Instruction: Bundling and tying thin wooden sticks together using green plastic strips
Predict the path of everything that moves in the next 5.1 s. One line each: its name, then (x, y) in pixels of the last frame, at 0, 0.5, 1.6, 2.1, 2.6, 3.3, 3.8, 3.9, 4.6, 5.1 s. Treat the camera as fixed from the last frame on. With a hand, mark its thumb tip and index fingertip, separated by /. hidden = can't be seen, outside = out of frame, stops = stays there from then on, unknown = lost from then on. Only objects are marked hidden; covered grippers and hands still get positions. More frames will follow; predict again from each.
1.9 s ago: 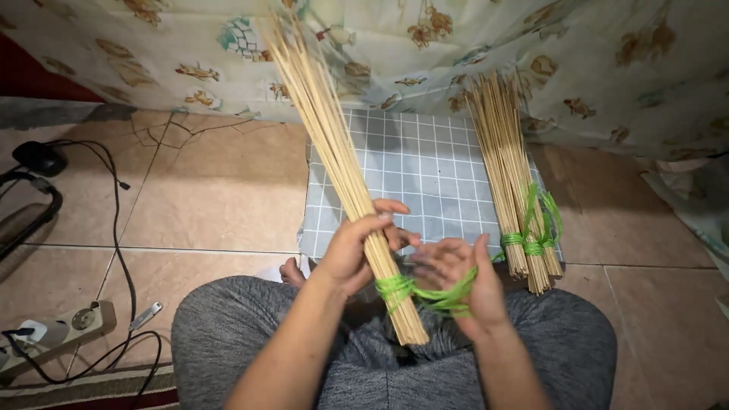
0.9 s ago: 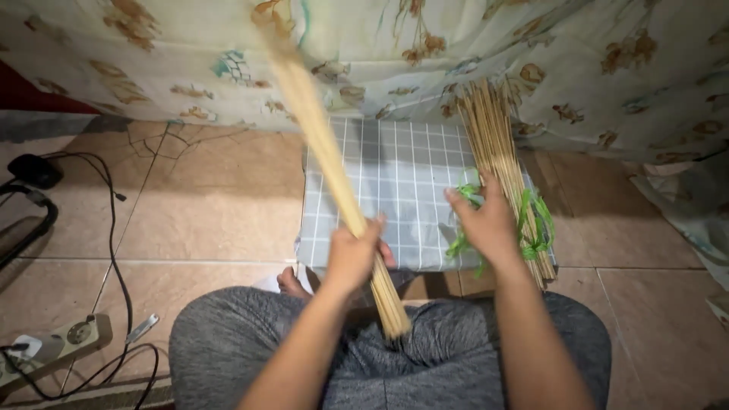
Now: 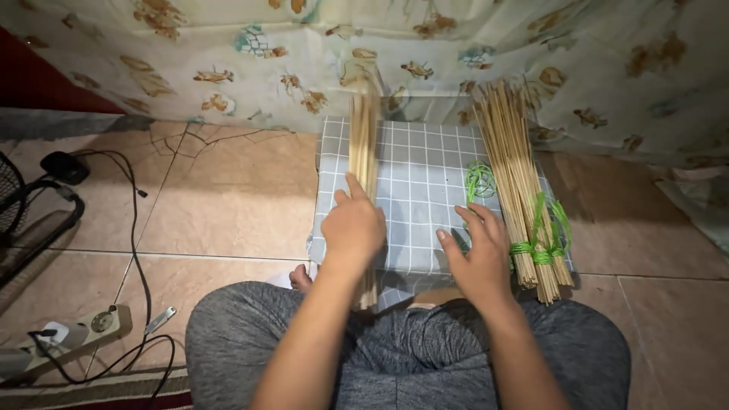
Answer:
bundle of thin wooden sticks: (363, 191) (386, 193) (377, 188) stops
bundle of thin wooden sticks: (532, 184) (532, 184) (574, 187) (641, 204) (367, 191) (309, 166) (317, 175) (312, 171) (300, 167) (315, 176)
green plastic strip: (556, 233) (556, 233) (612, 239) (710, 295) (434, 265) (391, 281) (389, 282) (390, 280) (388, 273) (394, 275)
left hand: (375, 212)/(346, 181) (407, 237)/(376, 196) (421, 230)/(384, 188) (425, 224)/(406, 190) (380, 192)/(406, 179) (357, 186)/(361, 199) (354, 185)/(358, 207) (354, 183)/(360, 202) (351, 187)/(359, 216) (351, 185)/(363, 203)
right hand: (440, 232)/(456, 209) (501, 227)/(513, 209) (618, 258)/(630, 228) (725, 329)/outside (456, 311)/(455, 247) (428, 293)/(424, 288) (423, 297)/(417, 272) (426, 293)/(420, 283) (417, 290)/(415, 277) (421, 297)/(416, 291)

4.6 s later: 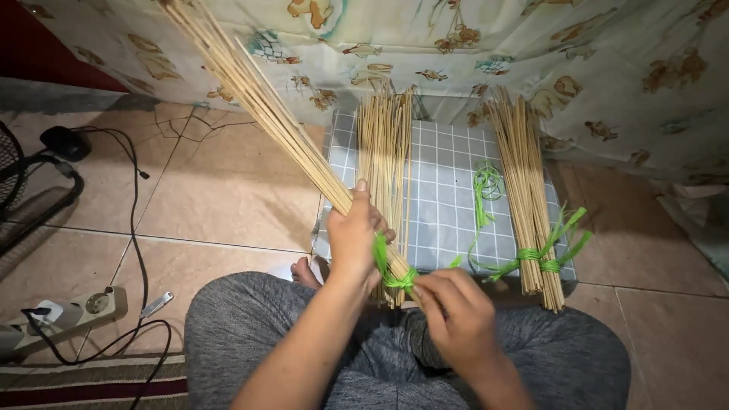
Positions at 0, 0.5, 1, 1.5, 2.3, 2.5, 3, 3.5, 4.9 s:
bundle of thin wooden sticks: (310, 162) (324, 172) (343, 170) (333, 171) (310, 158) (243, 158) (372, 222) (408, 222) (399, 191)
green plastic strip: (395, 276) (400, 277) (415, 292) (397, 321) (429, 316) (473, 315) (495, 192) (486, 184) (486, 184)
left hand: (358, 185)/(365, 215) (358, 182)/(369, 201) (363, 167)/(381, 181) (346, 169)/(382, 174) (362, 179)/(380, 187) (297, 162)/(317, 170) (373, 201)/(386, 227) (429, 219)/(433, 226) (444, 265)/(416, 220)
right hand: (420, 293)/(419, 279) (423, 299)/(419, 294) (448, 330)/(456, 325) (496, 240)/(455, 261) (406, 298)/(401, 293) (451, 317)/(451, 311) (485, 203)/(519, 188) (405, 301)/(406, 260) (510, 249)/(513, 231)

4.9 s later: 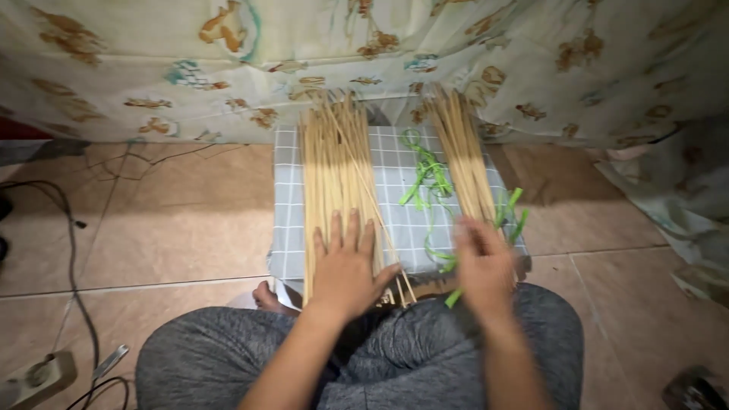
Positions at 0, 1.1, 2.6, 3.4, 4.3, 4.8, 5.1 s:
bundle of thin wooden sticks: (474, 186) (506, 188) (303, 183) (299, 188) (270, 194) (279, 183) (250, 184)
green plastic strip: (510, 222) (533, 240) (366, 299) (369, 297) (369, 294) (372, 315) (376, 305)
left hand: (401, 264)/(370, 224) (390, 248)/(367, 218) (365, 230)/(362, 218) (363, 226)/(356, 221) (333, 217)/(339, 203) (351, 227)/(357, 218) (333, 218)/(340, 218)
right hand: (460, 238)/(460, 221) (532, 253)/(549, 220) (387, 314)/(380, 288) (387, 302)/(382, 278) (480, 247)/(414, 231) (369, 306)/(364, 281) (361, 310)/(387, 259)

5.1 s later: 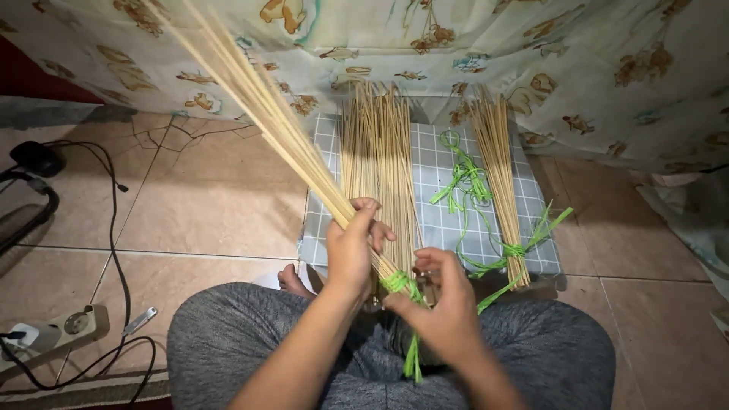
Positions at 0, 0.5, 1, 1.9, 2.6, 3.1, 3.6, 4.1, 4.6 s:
bundle of thin wooden sticks: (305, 162) (251, 156) (368, 200) (393, 170) (384, 193) hidden hidden hidden hidden
bundle of thin wooden sticks: (501, 190) (501, 190) (501, 190) (501, 190) (501, 190) (501, 190) (501, 190) (495, 193) (531, 194)
green plastic strip: (406, 298) (443, 303) (475, 188) stops
green plastic strip: (513, 251) (513, 251) (513, 251) (513, 251) (513, 251) (513, 251) (513, 251) (504, 251) (559, 249)
left hand: (369, 207)/(375, 207) (320, 184)/(328, 201) (392, 212)/(396, 227) (400, 199)/(372, 166) (404, 224)/(382, 195) (403, 219)/(382, 192) (404, 230)/(376, 194) (408, 235)/(383, 203) (406, 231)/(382, 200)
right hand: (386, 301)/(417, 254) (431, 303)/(427, 294) (499, 216)/(516, 211) (404, 268)/(424, 219) (405, 240)/(410, 214) (411, 229)/(411, 211) (540, 245)/(551, 233) (494, 265)/(527, 232) (553, 250)/(572, 231)

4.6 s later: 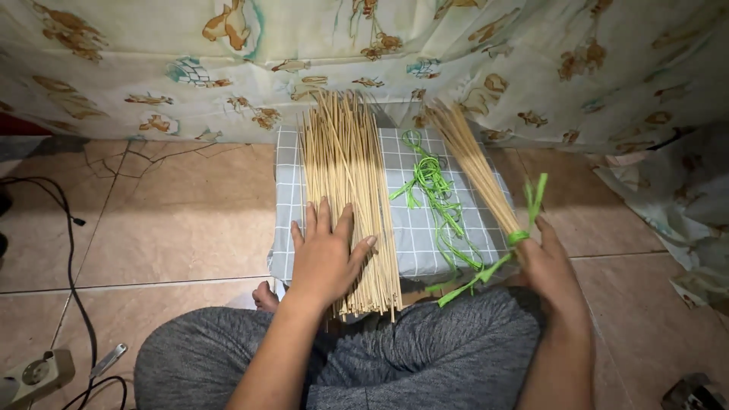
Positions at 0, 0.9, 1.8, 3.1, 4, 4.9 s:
bundle of thin wooden sticks: (487, 188) (513, 188) (289, 185) (281, 171) (282, 171) (259, 177)
green plastic strip: (517, 238) (575, 274) (380, 294) (386, 288) (376, 288) (371, 281)
left hand: (371, 236)/(347, 208) (371, 244)/(352, 204) (343, 213)/(351, 210) (369, 229)/(374, 210) (361, 222)/(364, 224) (340, 214)/(351, 221)
right hand: (514, 240)/(533, 219) (579, 288)/(593, 244) (389, 319)/(388, 269) (395, 307)/(404, 253) (408, 295)/(398, 279) (405, 291)/(395, 278)

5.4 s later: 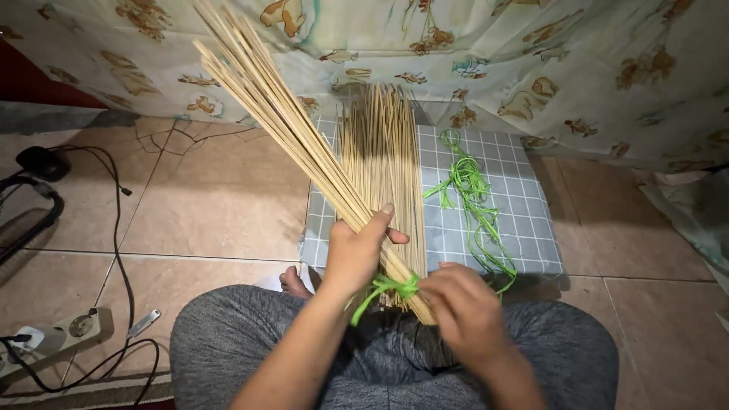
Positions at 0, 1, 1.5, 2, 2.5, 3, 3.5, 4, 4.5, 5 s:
bundle of thin wooden sticks: (323, 171) (344, 184) (312, 173) (243, 166) (370, 196) (403, 185) (416, 202) (397, 203) (437, 205) (400, 197)
green plastic strip: (401, 287) (423, 301) (428, 284) (511, 275) (487, 247) (498, 246) stops
left hand: (386, 211)/(399, 241) (396, 214)/(396, 228) (374, 196)/(379, 206) (318, 176)/(328, 183) (413, 215)/(421, 258) (439, 245)/(432, 273) (404, 228)/(399, 212) (418, 234)/(425, 234) (388, 224)/(375, 202) (392, 234)/(375, 209)
right hand: (424, 295)/(418, 286) (459, 260)/(402, 273) (424, 304)/(437, 238) (491, 272)/(489, 250) (483, 207)/(492, 203) (407, 308)/(400, 285) (411, 290)/(407, 265) (397, 308)/(400, 261) (427, 268)/(426, 250) (416, 237)/(432, 223)

